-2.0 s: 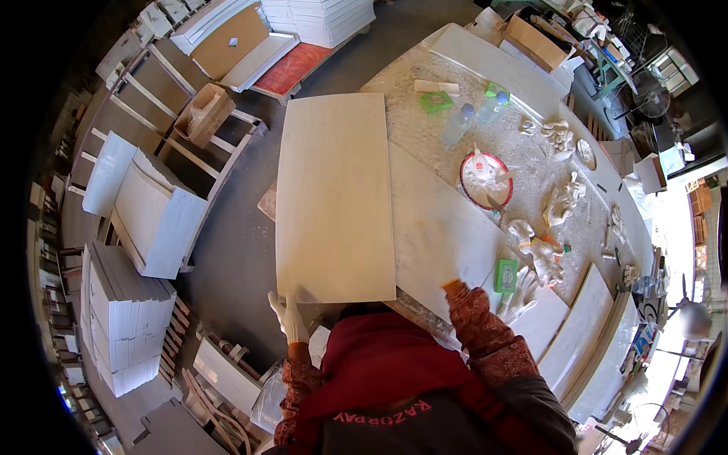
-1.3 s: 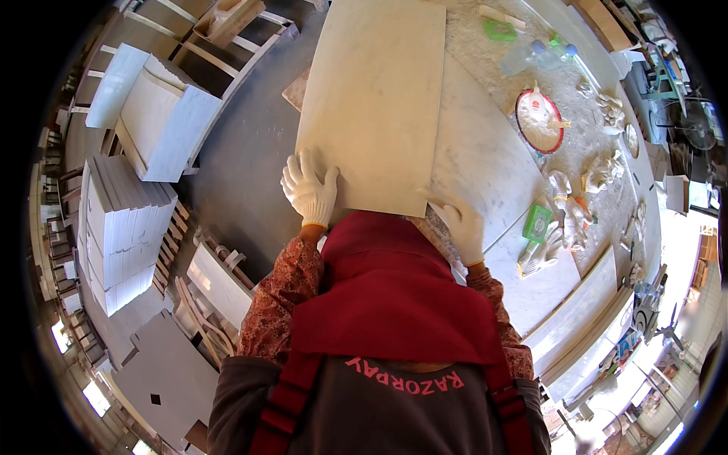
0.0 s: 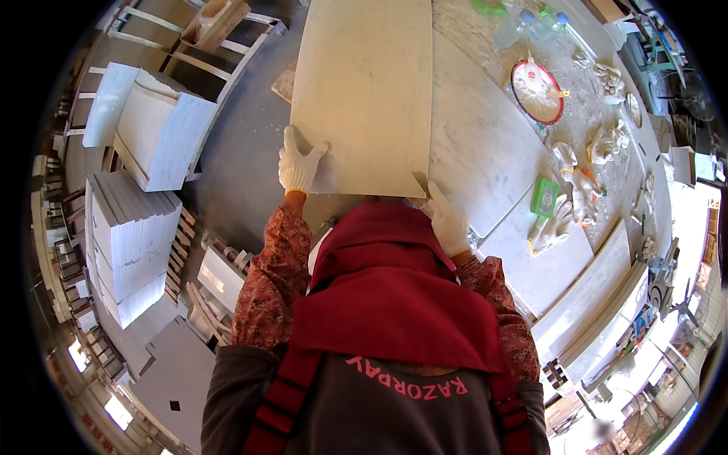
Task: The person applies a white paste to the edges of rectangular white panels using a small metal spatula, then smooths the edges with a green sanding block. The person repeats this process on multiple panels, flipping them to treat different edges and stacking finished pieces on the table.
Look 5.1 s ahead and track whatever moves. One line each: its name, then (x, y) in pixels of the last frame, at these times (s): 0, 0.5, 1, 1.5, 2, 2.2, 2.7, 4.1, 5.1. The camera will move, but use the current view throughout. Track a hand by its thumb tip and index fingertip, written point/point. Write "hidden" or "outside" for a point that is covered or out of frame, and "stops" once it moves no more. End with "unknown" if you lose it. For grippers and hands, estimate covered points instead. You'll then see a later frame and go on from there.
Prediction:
rectangular off-white marble panel: (363, 89) (364, 91) (362, 91) (358, 92) (364, 96) (367, 96) (370, 98) (376, 91) (384, 80)
small flat metal scraper blade: (421, 182) (422, 183) (423, 177) (445, 192) (434, 191) (440, 191) (446, 190) (481, 171) (437, 154)
left hand: (327, 147)/(289, 128) (327, 148)/(290, 129) (326, 149)/(289, 131) (370, 192)/(372, 150) (372, 183)/(398, 159) (375, 183)/(403, 158) (380, 183)/(406, 158) (380, 175)/(409, 145) (372, 174)/(397, 142)
right hand: (429, 201)/(431, 182) (430, 205)/(430, 184) (424, 199)/(427, 180) (439, 210)/(449, 197) (433, 212)/(440, 194) (440, 213)/(445, 194) (449, 213)/(451, 193) (482, 193)/(489, 172) (450, 170)/(439, 155)

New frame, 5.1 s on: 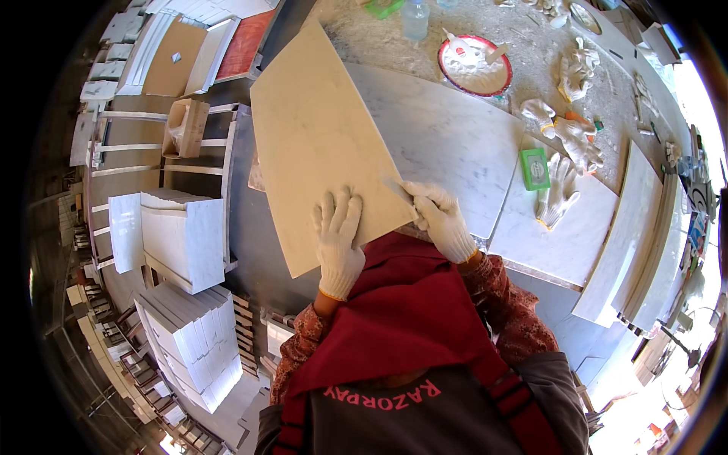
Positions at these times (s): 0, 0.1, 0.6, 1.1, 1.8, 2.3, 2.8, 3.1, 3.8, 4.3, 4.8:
rectangular off-white marble panel: (321, 146) (320, 146) (323, 149) (324, 149) (326, 147) (326, 147) (320, 142) (307, 137) (313, 143) (267, 158) (244, 39)
small flat metal scraper blade: (397, 189) (402, 194) (419, 198) (422, 203) (410, 165) (405, 161) (396, 119) (333, 74) (380, 66) (405, 38) outside
left hand: (351, 232)/(356, 196) (353, 235)/(358, 198) (358, 233)/(366, 197) (360, 232)/(369, 198) (360, 228)/(370, 193) (358, 227)/(368, 193) (362, 229)/(369, 199) (361, 231)/(366, 206) (374, 249)/(379, 222) (264, 253)/(262, 233) (188, 68)/(146, 44)
right hand: (415, 198)/(400, 188) (420, 205)/(405, 194) (431, 209)/(421, 196) (434, 217)/(426, 205) (430, 177)/(420, 167) (423, 171)/(410, 167) (407, 135)/(400, 137) (339, 89)/(345, 93) (380, 87)/(383, 87) (405, 63)/(407, 64) unknown

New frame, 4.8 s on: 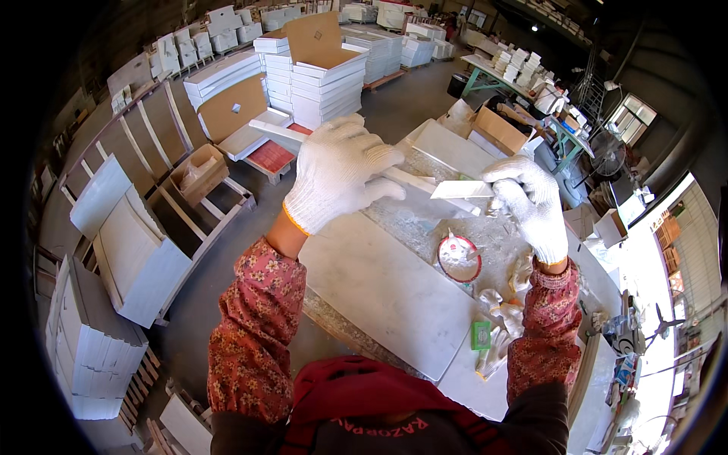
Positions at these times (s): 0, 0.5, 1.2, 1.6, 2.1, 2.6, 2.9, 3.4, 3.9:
rectangular off-white marble panel: (381, 184) (363, 161) (377, 162) (376, 170) (388, 175) (389, 179) (398, 173) (392, 175) (392, 175)
small flat metal scraper blade: (460, 190) (398, 160) (448, 195) (421, 194) (452, 200) (460, 183) (457, 246) (445, 183) (462, 201)
left hand: (394, 193)/(393, 160) (394, 149)/(407, 102) (385, 174)/(412, 110) (386, 178)/(413, 127) (389, 183)/(414, 131) (385, 182)/(418, 132) (394, 175)/(423, 131) (394, 178)/(420, 135) (392, 179)/(419, 137)
right hand: (494, 183)/(483, 176) (431, 142)/(418, 140) (476, 181)/(464, 177) (452, 182)/(443, 178) (495, 208)/(475, 192) (495, 203)/(488, 191) (490, 255)/(486, 249) (481, 188)/(478, 179) (491, 221)/(487, 212)

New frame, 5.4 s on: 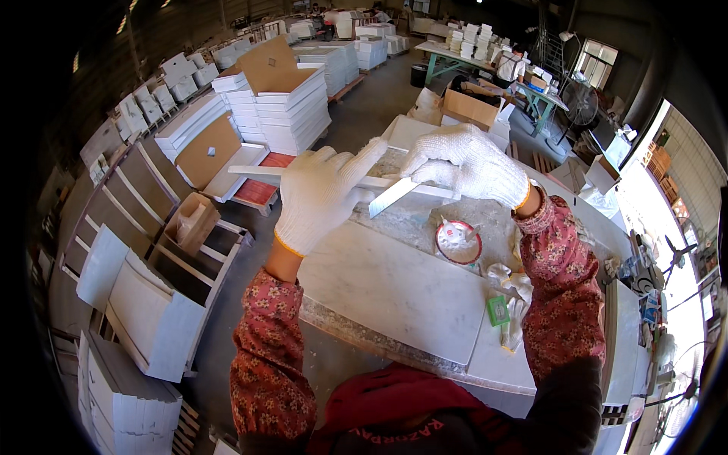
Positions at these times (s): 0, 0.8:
rectangular off-white marble panel: (364, 189) (374, 227)
left hand: (364, 190)/(378, 141) (341, 235)/(362, 205)
right hand: (419, 180)/(414, 172) (462, 251)/(465, 253)

